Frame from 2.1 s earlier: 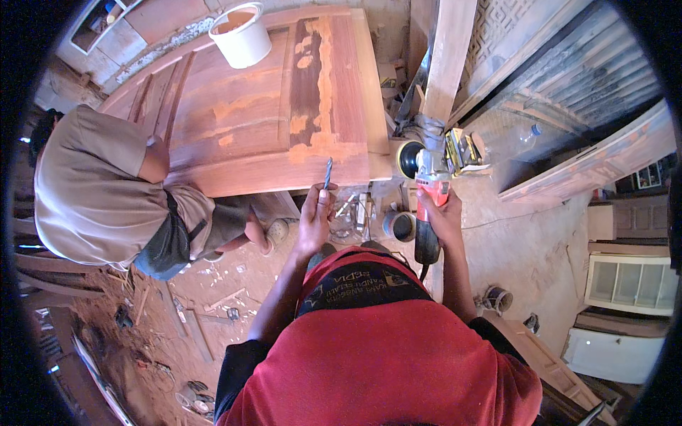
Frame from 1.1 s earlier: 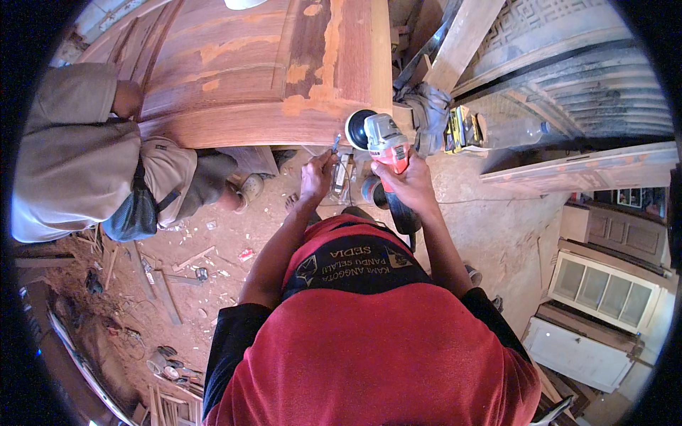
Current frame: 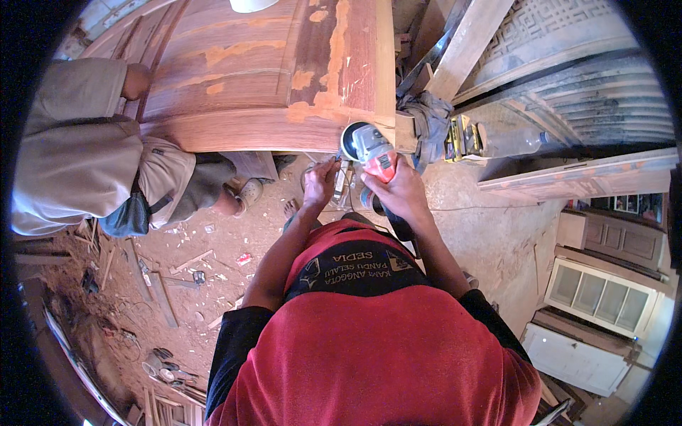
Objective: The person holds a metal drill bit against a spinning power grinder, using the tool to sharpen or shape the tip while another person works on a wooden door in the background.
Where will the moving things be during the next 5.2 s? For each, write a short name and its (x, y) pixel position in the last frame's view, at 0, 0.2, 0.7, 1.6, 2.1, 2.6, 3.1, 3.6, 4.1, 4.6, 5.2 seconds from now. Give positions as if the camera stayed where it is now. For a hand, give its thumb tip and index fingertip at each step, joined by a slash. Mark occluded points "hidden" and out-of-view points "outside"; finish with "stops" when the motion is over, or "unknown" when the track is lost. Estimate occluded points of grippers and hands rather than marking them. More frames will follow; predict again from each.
red and black angle grinder: (380, 170) (386, 167) (388, 164) (378, 172) (380, 170) (379, 170) (380, 166) (401, 153) (403, 164) (396, 166) (383, 167)
right hand: (365, 177)/(393, 162) (372, 173)/(397, 161) (370, 170)/(396, 157) (364, 179)/(388, 165) (367, 180)/(391, 167) (366, 180)/(393, 162) (364, 175)/(393, 158) (382, 156)/(406, 147) (385, 168)/(402, 158) (378, 171)/(399, 158) (365, 173)/(390, 158)

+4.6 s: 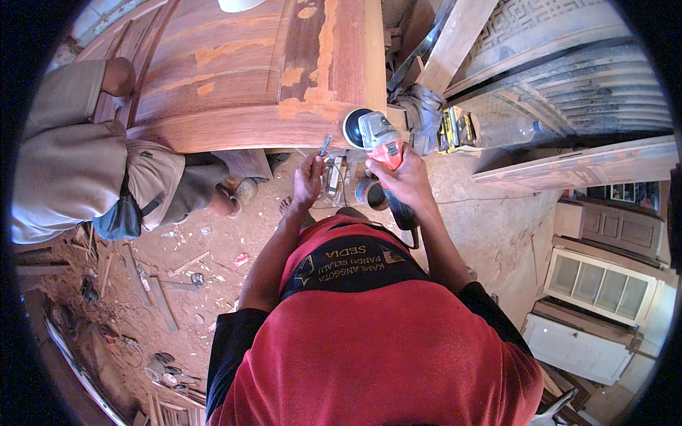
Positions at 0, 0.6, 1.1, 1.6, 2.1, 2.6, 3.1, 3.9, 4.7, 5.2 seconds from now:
red and black angle grinder: (388, 159) (375, 160) (367, 162) (368, 159) (378, 150) (368, 157) (380, 148) (370, 158) (447, 162) (469, 171)
metal drill bit: (324, 147) (324, 148) (322, 150) (323, 150) (326, 147) (324, 150) (327, 147) (324, 150) (287, 132) (313, 135)
left hand: (320, 157)/(324, 156) (318, 157)/(323, 158) (318, 156)/(321, 158) (318, 157)/(322, 156) (318, 157)/(321, 156) (318, 157)/(321, 156) (317, 157)/(320, 155) (318, 157)/(320, 155) (290, 150)/(301, 150) (312, 167)/(326, 164)
right hand: (370, 164)/(391, 151) (357, 167)/(381, 151) (352, 170)/(378, 157) (352, 169)/(380, 151) (363, 157)/(389, 142) (353, 169)/(382, 152) (364, 156)/(394, 140) (356, 170)/(382, 152) (475, 149)/(448, 143) (497, 169)/(471, 155)

